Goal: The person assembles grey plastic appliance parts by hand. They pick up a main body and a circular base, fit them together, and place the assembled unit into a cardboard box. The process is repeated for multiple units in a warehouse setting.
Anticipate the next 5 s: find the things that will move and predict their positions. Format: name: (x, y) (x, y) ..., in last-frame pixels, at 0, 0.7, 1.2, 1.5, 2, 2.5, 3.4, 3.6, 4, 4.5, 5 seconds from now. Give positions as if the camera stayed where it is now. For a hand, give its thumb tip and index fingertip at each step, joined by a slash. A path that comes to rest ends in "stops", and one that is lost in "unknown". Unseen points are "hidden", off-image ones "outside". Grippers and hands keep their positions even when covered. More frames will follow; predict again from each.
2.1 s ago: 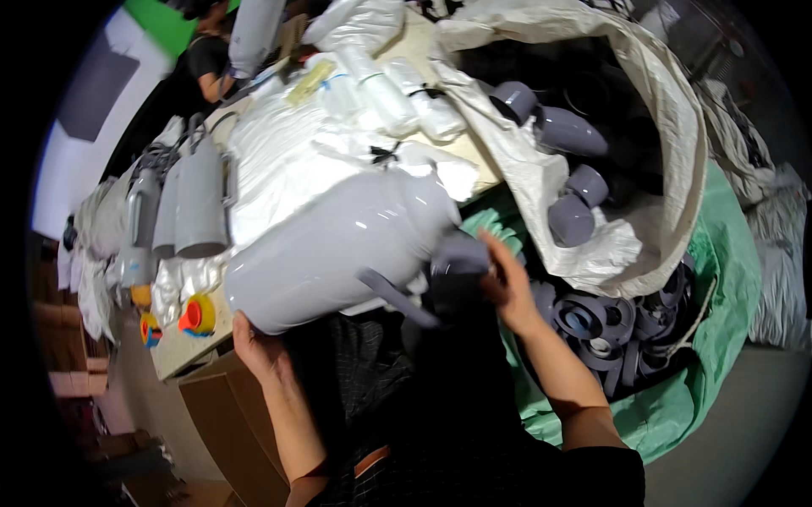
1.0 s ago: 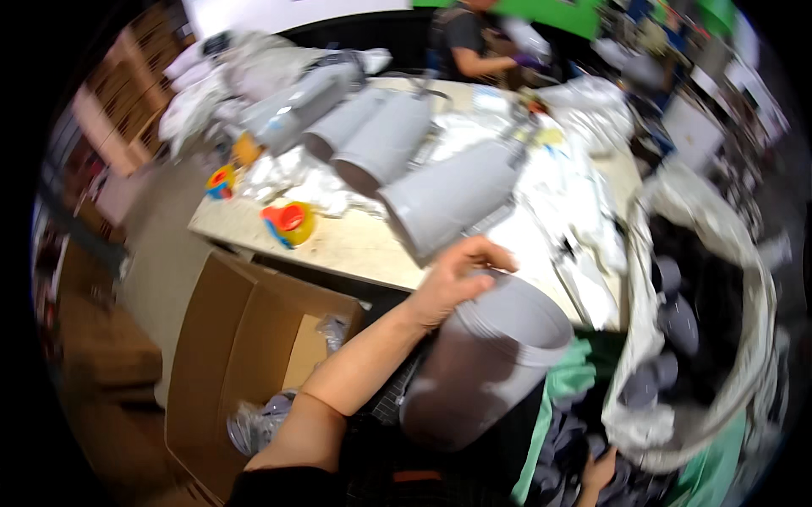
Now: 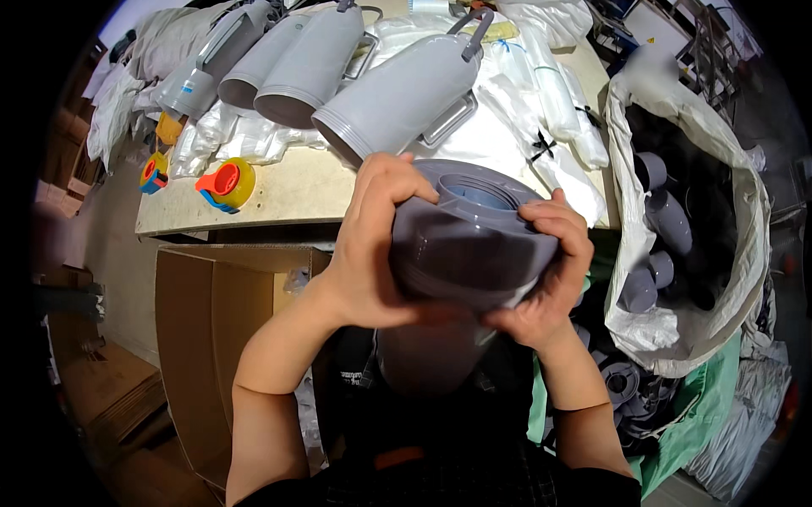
light grey flask body: (438, 336) (515, 340) (515, 316) (500, 316) (489, 324) (471, 299) (293, 342) hidden hidden hidden hidden
light grey flask body: (396, 99) (396, 99) (396, 99) (396, 99) (396, 99) (396, 99) (396, 143) (483, 197) (489, 302) (419, 235) (410, 225)
dark grey cup cap: (638, 290) (638, 290) (638, 290) (638, 290) (638, 290) (638, 290) (638, 290) (638, 290) (638, 290) (654, 273) (557, 327)
dark grey circular base: (472, 234) (603, 330) (596, 305) (576, 298) (588, 291) (545, 200) hidden hidden hidden hidden hidden
clear plastic bag: hidden hidden (469, 163) (487, 152) (549, 190) (489, 258) (292, 340) hidden hidden hidden hidden
left hand: (454, 304)/(438, 199) (408, 264)/(411, 277) (452, 145)/(448, 150) (480, 166)/(483, 176) (505, 217)/(506, 207) (389, 411)/(390, 405) (270, 334)/(284, 330) (259, 325)/(261, 320) (485, 342)/(478, 254) (298, 233)/(314, 227) (244, 248)/(273, 241)
right hand: (474, 307)/(542, 220) (659, 302)/(634, 308) (589, 217)/(563, 208) (485, 202)/(491, 191) (607, 231)/(613, 217) (482, 323)/(479, 305) (431, 229)/(427, 192) (578, 173)/(566, 145) (594, 210)/(603, 196) (638, 283)/(678, 270) (560, 340)/(571, 298)

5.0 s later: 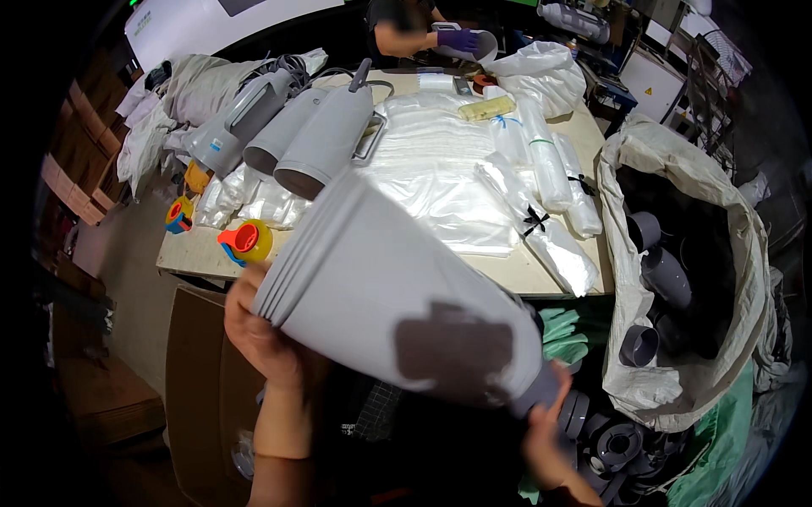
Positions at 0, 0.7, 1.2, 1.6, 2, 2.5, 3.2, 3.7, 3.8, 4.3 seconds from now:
light grey flask body: (400, 298) (431, 351) (435, 357) (421, 381) (430, 375) (432, 367) (419, 373) (483, 394) (488, 388) (493, 364)
dark grey circular base: hidden (563, 460) (526, 283) (459, 295) (467, 290) (463, 283) (445, 286) (576, 367) (576, 365) (570, 361)
left hand: (253, 307)/(277, 303) (411, 263)/(407, 279) (422, 298)/(447, 217) (409, 326)/(407, 235) (423, 313)/(418, 235) (426, 299)/(416, 236) (428, 275)/(421, 269) (409, 359)/(413, 366) (438, 308)/(435, 315) (440, 223)/(437, 230)
right hand: (541, 402)/(557, 362) (545, 460)/(564, 443) (605, 284)/(580, 250) (524, 357)/(533, 262) (538, 332)/(535, 262) (528, 320)/(521, 259) (440, 323)/(472, 276) (637, 334)/(618, 353) (630, 328)/(611, 343) (515, 281)/(499, 269)

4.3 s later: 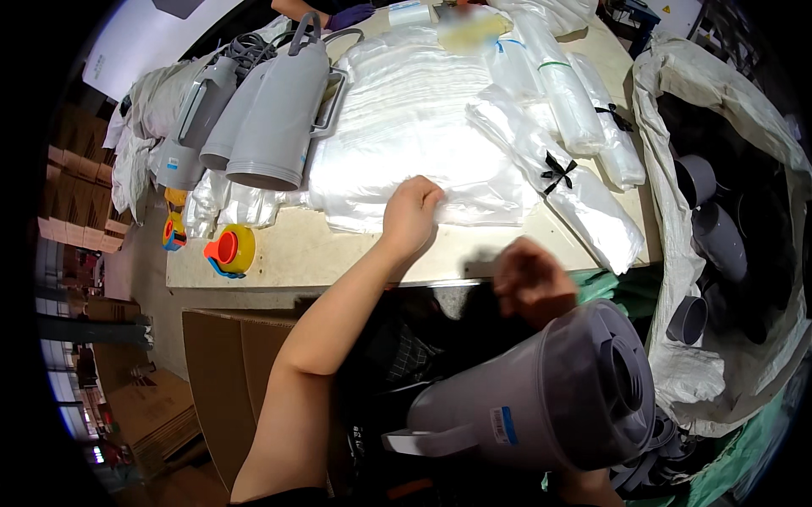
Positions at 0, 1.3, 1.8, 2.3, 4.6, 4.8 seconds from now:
light grey flask body: (495, 406) (501, 365) (262, 359) (279, 421) hidden hidden
light grey flask body: (279, 117) (279, 117) (279, 117) (279, 117) (417, 370) (412, 317)
dark grey cup cap: (686, 319) (686, 319) hidden hidden outside (584, 426)
dark grey circular base: (601, 383) (587, 300) (171, 301) hidden hidden hidden
clear plastic bag: (431, 190) (516, 344) (248, 375) (276, 422) hidden hidden
left hand: (431, 189)/(430, 197) (415, 409)/(412, 409) (388, 458)/(386, 439) (253, 424)/(253, 417) (312, 340)/(329, 336) (253, 362)/(270, 356)
right hand: (532, 271)/(511, 251) (552, 377)/(578, 353) (324, 410)/(324, 376) (396, 379)/(393, 372) outside/(559, 467) (637, 382)/(620, 331)

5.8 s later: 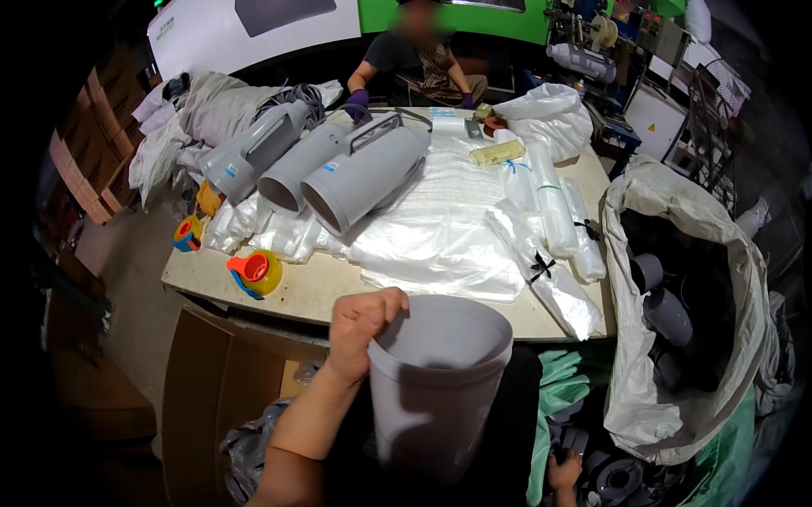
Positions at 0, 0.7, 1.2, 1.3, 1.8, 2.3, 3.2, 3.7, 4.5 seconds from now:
light grey flask body: (435, 387) (459, 400) (431, 433) (438, 434) (437, 441) (439, 439) (438, 426) (445, 424) (486, 427)
dark grey circular base: (570, 441) (613, 357) (465, 360) (469, 361) (458, 369) (472, 361) (480, 349) (500, 350) (575, 404)
left hand: (376, 310)/(367, 338) (456, 354)/(478, 284) (416, 394)/(420, 296) (422, 395)/(424, 301) (422, 399)/(410, 322) (448, 412)/(443, 333) (459, 389)/(461, 339) (487, 332)/(488, 338) (435, 314)/(429, 317)
right hand: (549, 459)/(567, 451) (597, 393)/(636, 370) (542, 413)/(542, 319) (546, 413)/(543, 321) (524, 426)/(529, 334) (471, 417)/(520, 353) (485, 392)/(513, 359) (471, 376)/(505, 348) (628, 381)/(608, 387)

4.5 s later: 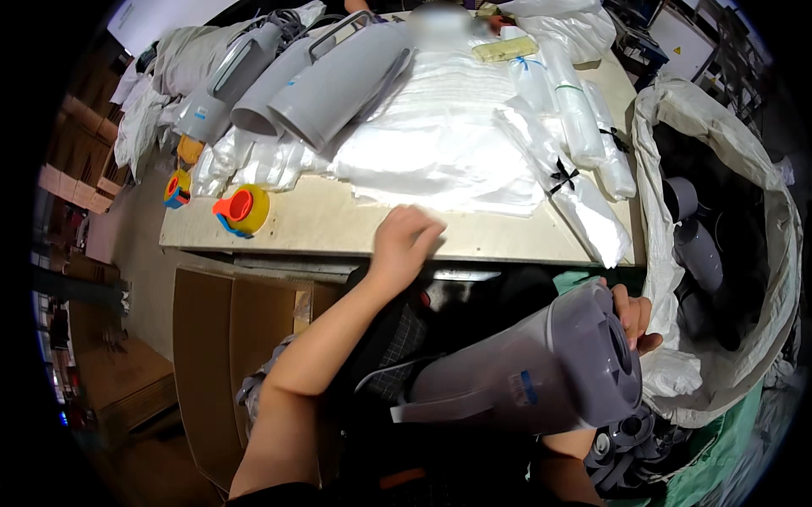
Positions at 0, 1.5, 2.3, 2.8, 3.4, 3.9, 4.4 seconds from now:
light grey flask body: (495, 378) (502, 356) (284, 294) (187, 359) hidden hidden hidden
light grey flask body: (340, 82) (340, 82) (340, 82) (340, 82) (340, 82) (354, 71) (398, 159)
dark grey cup cap: (680, 198) (680, 198) (680, 198) (680, 198) (680, 198) (681, 199) (572, 328)
dark grey circular base: (599, 355) (603, 333) (198, 200) hidden hidden hidden hidden
clear plastic bag: (441, 175) (573, 255) (266, 310) (191, 356) hidden hidden hidden
left hand: (436, 234)/(430, 237) (499, 306)/(500, 306) (403, 438)/(409, 418) (174, 363)/(178, 359) (220, 298)/(212, 304) (328, 108)/(320, 100) (376, 204)/(371, 184)
right hand: (662, 336)/(638, 338) (646, 315)/(634, 315) (316, 365)/(323, 318) (426, 339)/(419, 333) (574, 308)/(584, 294) (677, 213)/(701, 195) (568, 353)/(610, 320)

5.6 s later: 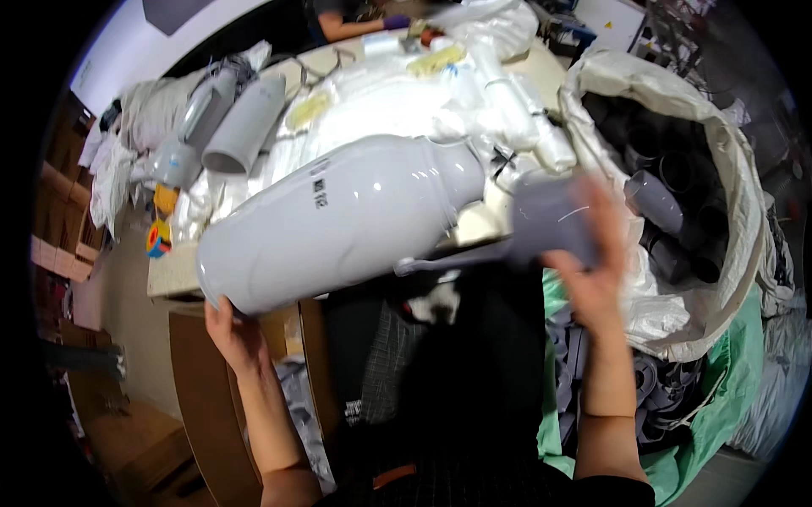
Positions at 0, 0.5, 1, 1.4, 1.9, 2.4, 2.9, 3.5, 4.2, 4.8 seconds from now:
light grey flask body: (336, 222) (351, 310) (456, 320) (429, 303) (420, 342) (411, 357) (419, 333) (429, 335) (487, 343) (480, 333)
dark grey cup cap: (553, 222) (506, 349) hidden hidden hidden hidden hidden hidden hidden hidden
dark grey circular base: hidden hidden hidden (589, 322) (439, 237) (426, 257) (431, 235) (446, 229) (574, 303) (562, 289)
clear plastic bag: hidden hidden hidden hidden hidden hidden hidden hidden (404, 175) (423, 165)
left hand: (222, 294)/(221, 272) (199, 296)/(226, 269) (447, 267)/(401, 268) (408, 223)/(403, 166) (398, 287)/(384, 180) (412, 322)/(382, 235) (410, 202)/(397, 219) (423, 192)/(413, 215) (399, 312)/(400, 316) (410, 152)/(419, 166)
right hand: (587, 276)/(596, 215) (506, 348)/(507, 322) (575, 301)/(576, 288) (586, 335)/(606, 324) (521, 287)/(512, 194) (439, 326)/(490, 229) (411, 259)/(441, 215) (435, 250)/(457, 212) (620, 256)/(600, 273) (472, 215)/(466, 214)

